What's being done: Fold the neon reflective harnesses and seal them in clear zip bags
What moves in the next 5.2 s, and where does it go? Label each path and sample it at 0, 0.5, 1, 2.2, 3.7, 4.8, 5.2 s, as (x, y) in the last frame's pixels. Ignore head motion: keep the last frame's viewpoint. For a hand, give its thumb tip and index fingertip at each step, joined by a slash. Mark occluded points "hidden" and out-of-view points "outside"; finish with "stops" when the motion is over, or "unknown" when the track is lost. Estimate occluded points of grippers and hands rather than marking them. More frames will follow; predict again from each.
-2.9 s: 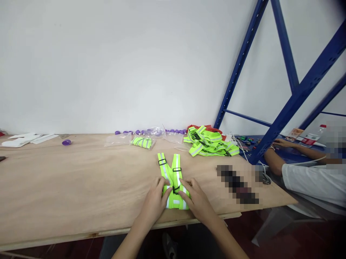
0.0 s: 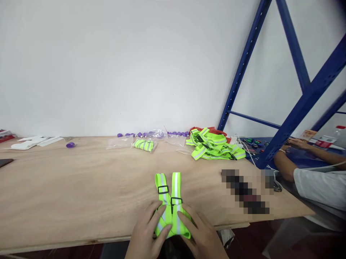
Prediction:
neon reflective harness: (171, 210) (171, 210) (172, 207) (171, 213) (168, 186) (178, 198) (187, 199)
left hand: (168, 225)/(168, 205) (164, 231)/(166, 211) (166, 225)/(168, 209) (169, 235)/(168, 202) (160, 181)/(160, 181) (169, 196)/(166, 186) (179, 197)/(178, 183)
right hand: (184, 229)/(177, 213) (185, 228)/(175, 217) (183, 224)/(178, 213) (179, 231)/(176, 207) (172, 198)/(177, 177) (177, 210)/(176, 196) (184, 210)/(183, 189)

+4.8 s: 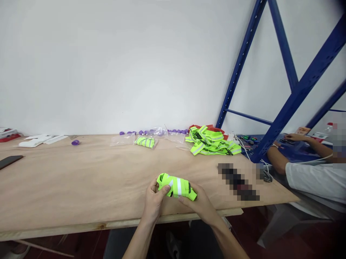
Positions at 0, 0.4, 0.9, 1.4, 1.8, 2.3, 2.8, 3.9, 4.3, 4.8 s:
neon reflective harness: (177, 186) (186, 187) (212, 194) (226, 218) (220, 214) (211, 204) (198, 204) (190, 198) (179, 195) (175, 193)
clear zip bag: hidden hidden (180, 141) (179, 141) (176, 164) (178, 173) (159, 181) (179, 198) (180, 197) (175, 188)
left hand: (169, 185)/(166, 178) (179, 184)/(178, 174) (189, 158)/(188, 155) (181, 148)/(181, 148) (173, 176)/(171, 176) (168, 181)/(175, 181) (171, 197)/(187, 184) (190, 212)/(192, 187) (192, 198)/(191, 182) (174, 171)/(176, 177)
right hand: (177, 196)/(176, 185) (183, 195)/(182, 178) (211, 197)/(210, 189) (225, 220)/(220, 206) (218, 217)/(215, 206) (207, 209)/(207, 190) (206, 211)/(192, 190) (193, 202)/(189, 186) (190, 192)/(182, 188) (191, 173)/(190, 163)

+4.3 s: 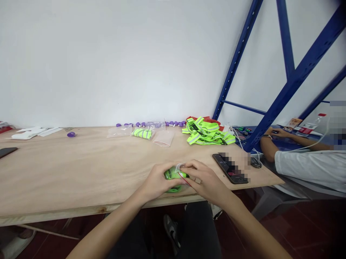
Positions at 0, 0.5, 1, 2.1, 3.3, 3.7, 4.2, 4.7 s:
neon reflective harness: (175, 178) (171, 177) (171, 177) (170, 180) (171, 182) (171, 182) (171, 182) (175, 186)
clear zip bag: (175, 180) (172, 173) (172, 173) (170, 177) (170, 180) (170, 180) (170, 180) (175, 184)
left hand: (187, 181)/(187, 166) (170, 157)/(173, 163) (162, 156)/(161, 156) (169, 161)/(168, 160) (171, 165)/(171, 168) (168, 166)/(167, 166) (165, 165)/(164, 168) (171, 169)/(174, 168)
right hand: (185, 175)/(178, 172) (187, 159)/(186, 150) (188, 158)/(188, 159) (182, 162)/(183, 164) (178, 166)/(178, 166) (181, 165)/(181, 166) (179, 166)/(179, 167) (178, 168)/(177, 173)

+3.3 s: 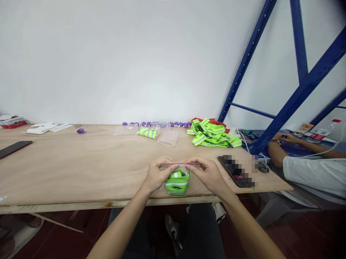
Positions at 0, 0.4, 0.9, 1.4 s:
left hand: (178, 165)/(178, 167) (175, 165)/(174, 165) (172, 164)/(171, 167) (179, 168)/(181, 167)

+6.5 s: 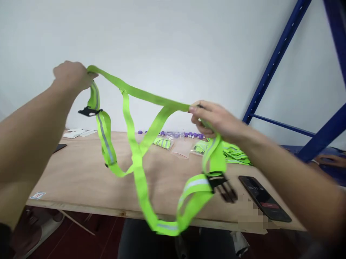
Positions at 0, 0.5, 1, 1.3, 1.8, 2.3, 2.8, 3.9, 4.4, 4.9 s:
neon reflective harness: (149, 147) (152, 163) (191, 182) (176, 185) (182, 183) (182, 180) (179, 174) (178, 171) (178, 172) (183, 174)

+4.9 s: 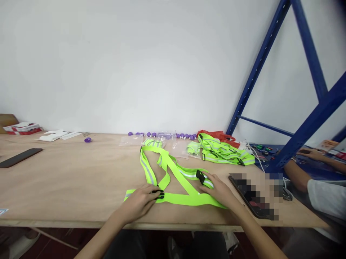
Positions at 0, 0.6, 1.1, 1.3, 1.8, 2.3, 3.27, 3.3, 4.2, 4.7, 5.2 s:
neon reflective harness: (174, 178) (171, 178) (169, 179) (171, 180) (170, 182) (171, 181) (171, 186) (171, 187) (175, 192) stops
left hand: (154, 200)/(165, 195) (155, 195)/(159, 188) (168, 197)/(171, 191) (171, 202)/(175, 195) (168, 201)/(173, 195) (171, 203)/(174, 183) (145, 188)/(146, 179) (146, 188)/(146, 179) (137, 213)/(140, 195) (183, 238)/(186, 211) (183, 235)/(185, 211)
right hand: (202, 186)/(201, 172) (203, 183)/(200, 169) (195, 196)/(187, 183) (192, 201)/(183, 186) (193, 201)/(185, 185) (189, 203)/(185, 180) (211, 212)/(205, 201) (210, 215)/(204, 200) (223, 212)/(215, 202) (176, 154)/(181, 161) (180, 141)/(181, 145)

